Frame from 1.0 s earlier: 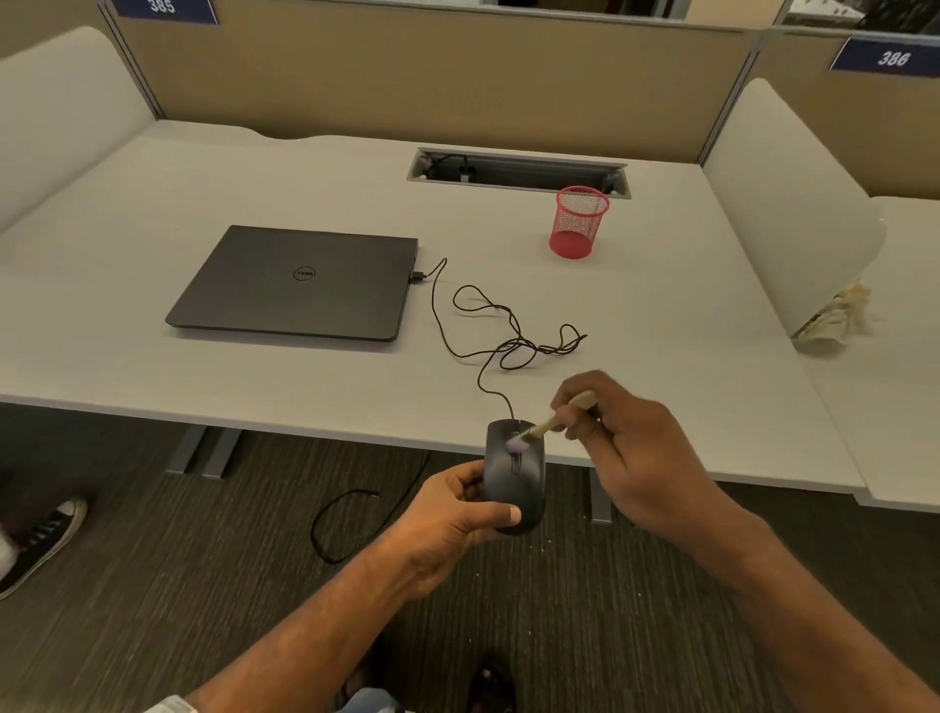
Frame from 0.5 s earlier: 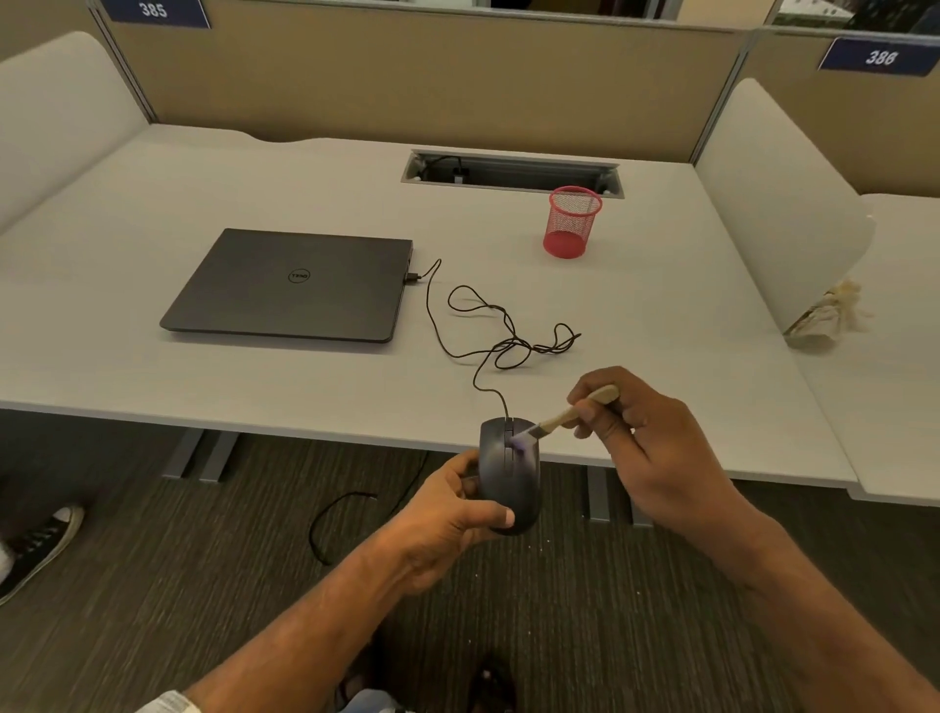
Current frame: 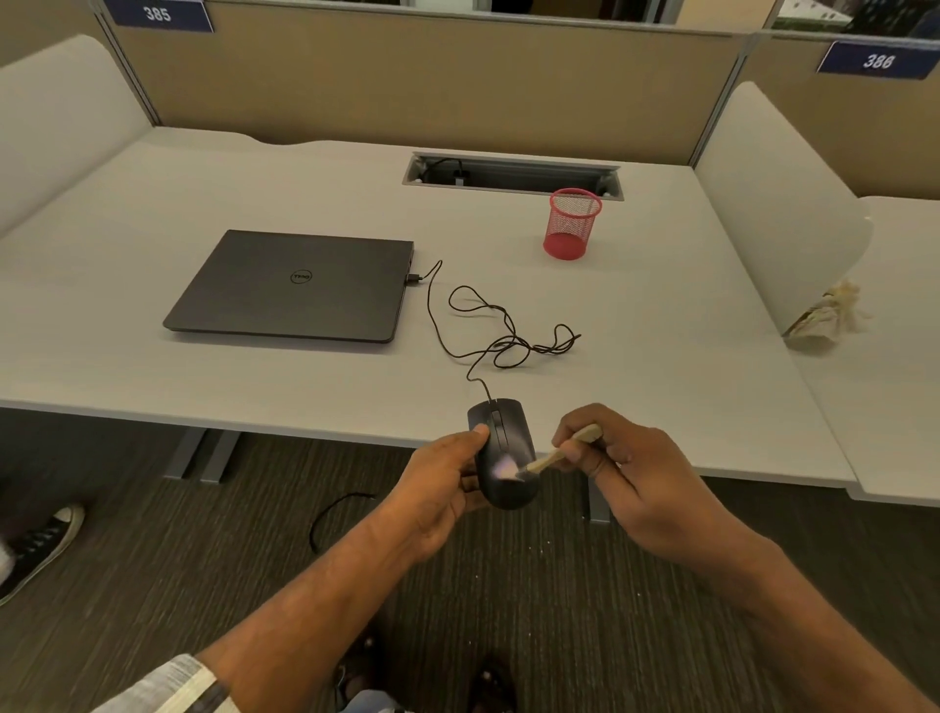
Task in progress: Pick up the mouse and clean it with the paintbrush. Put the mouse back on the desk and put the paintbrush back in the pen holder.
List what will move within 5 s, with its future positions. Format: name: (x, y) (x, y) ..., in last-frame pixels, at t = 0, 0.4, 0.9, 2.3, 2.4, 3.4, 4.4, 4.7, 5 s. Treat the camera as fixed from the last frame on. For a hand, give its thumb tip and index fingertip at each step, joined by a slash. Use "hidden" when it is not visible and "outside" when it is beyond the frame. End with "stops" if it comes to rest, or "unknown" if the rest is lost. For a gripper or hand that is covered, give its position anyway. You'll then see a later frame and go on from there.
black wired mouse: (502, 453) (506, 450) (497, 447) (509, 437) (509, 435) (522, 421) (542, 384) (540, 348) (545, 342)
small wooden paintbrush: (551, 456) (573, 422) (579, 458) (570, 434) (569, 451) (612, 385) (578, 347) (569, 316) (572, 314)
left hand: (481, 432)/(496, 440) (485, 425)/(497, 437) (473, 418)/(490, 432) (493, 410)/(499, 421) (493, 410)/(499, 421) (507, 395)/(516, 405) (527, 379)/(515, 361) (543, 385)/(525, 339) (546, 378)/(535, 336)
right hand: (567, 448)/(555, 447) (599, 418)/(577, 407) (607, 441)/(582, 445) (596, 451)/(567, 427) (591, 460)/(562, 446) (635, 414)/(621, 395) (581, 372)/(569, 369) (576, 340)/(563, 337) (577, 334)/(568, 334)

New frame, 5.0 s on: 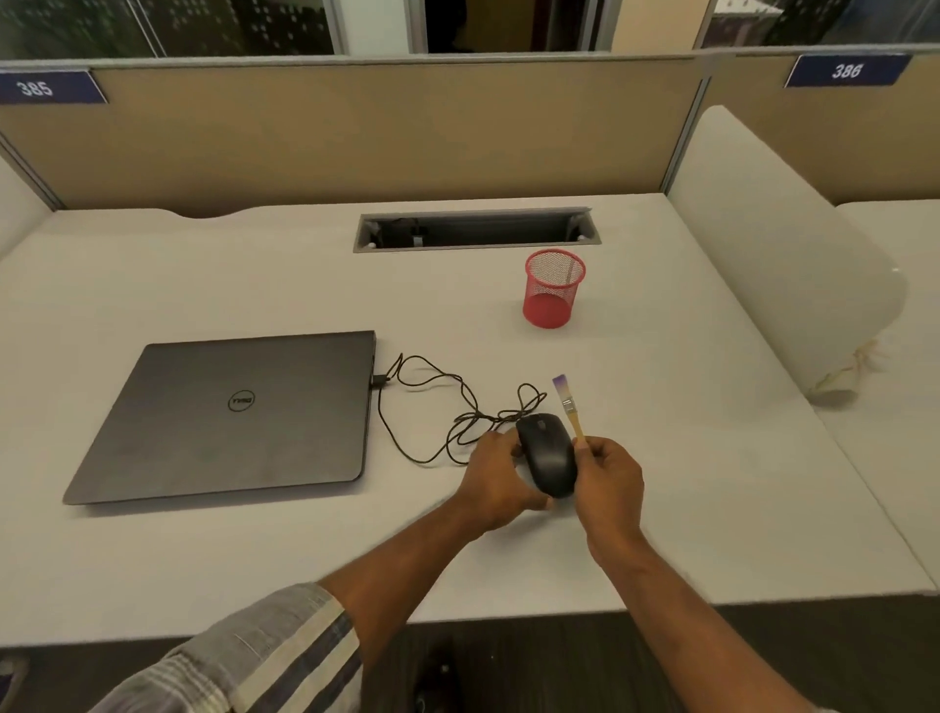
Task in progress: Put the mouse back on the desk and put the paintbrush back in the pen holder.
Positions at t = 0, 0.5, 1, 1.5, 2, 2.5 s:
small wooden paintbrush: (573, 416) (562, 417) (579, 416) (620, 320) (581, 235) (560, 245)
left hand: (556, 507)/(533, 445) (562, 497)/(533, 440) (550, 502)/(510, 442) (487, 465)/(460, 414) (489, 435)/(463, 387) (489, 433)/(463, 384)
right hand: (584, 442)/(572, 441) (579, 442)/(567, 445) (592, 437)/(583, 440) (623, 344)/(619, 345) (569, 252)/(578, 250) (557, 250)/(587, 258)

